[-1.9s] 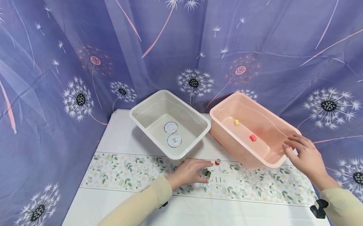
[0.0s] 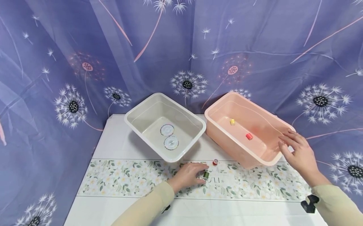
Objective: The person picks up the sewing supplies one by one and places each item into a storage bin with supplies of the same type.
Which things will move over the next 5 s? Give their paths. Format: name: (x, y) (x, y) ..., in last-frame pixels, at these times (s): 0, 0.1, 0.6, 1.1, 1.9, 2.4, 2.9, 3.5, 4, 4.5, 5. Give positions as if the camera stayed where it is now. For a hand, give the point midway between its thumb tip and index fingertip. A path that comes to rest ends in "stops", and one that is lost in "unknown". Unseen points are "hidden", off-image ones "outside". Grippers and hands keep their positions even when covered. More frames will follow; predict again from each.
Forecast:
dark green thread spool: (206, 175) (206, 175) (206, 175) (206, 175) (206, 175) (207, 175) (209, 173) (212, 170) (214, 166) (217, 161) (221, 153)
left hand: (209, 175) (209, 175) (209, 175) (210, 177) (210, 175) (211, 176) (213, 174) (216, 171) (218, 167) (222, 162) (225, 154)

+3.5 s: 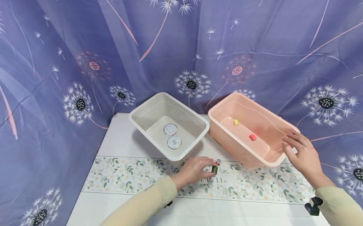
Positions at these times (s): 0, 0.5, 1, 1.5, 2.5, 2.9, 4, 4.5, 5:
dark green thread spool: (214, 169) (216, 166) (220, 160) (224, 153) (233, 134) (236, 129) (242, 123) (244, 122) (241, 120)
left hand: (219, 171) (221, 167) (225, 161) (228, 153) (237, 134) (240, 129) (246, 126) (247, 126) (245, 123)

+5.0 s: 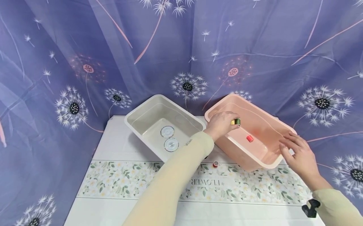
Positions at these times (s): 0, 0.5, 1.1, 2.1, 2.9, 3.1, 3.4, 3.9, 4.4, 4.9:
left hand: (241, 125) (238, 121) (237, 121) (235, 136) (228, 151) (226, 155) (224, 160) (220, 162) stops

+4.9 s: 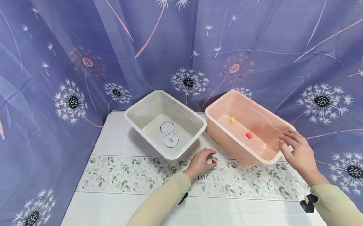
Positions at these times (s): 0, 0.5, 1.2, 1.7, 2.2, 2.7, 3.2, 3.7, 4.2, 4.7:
dark red thread spool: (215, 160) (215, 160) (215, 160) (215, 158) (218, 156) (221, 155) (223, 152) (227, 146) (233, 138) (236, 130)
left hand: (219, 159) (218, 160) (218, 161) (219, 159) (222, 157) (225, 156) (227, 153) (231, 147) (237, 139) (239, 130)

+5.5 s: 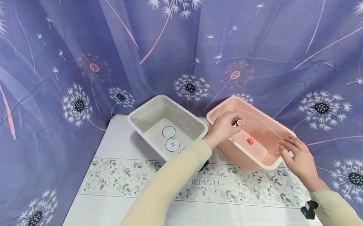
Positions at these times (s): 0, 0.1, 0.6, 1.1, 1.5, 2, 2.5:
dark red thread spool: (239, 123) (241, 123) (243, 123) (246, 125) (246, 124) (238, 143) (238, 143)
left hand: (242, 124) (243, 124) (245, 123) (250, 125) (251, 124) (252, 123) (246, 122)

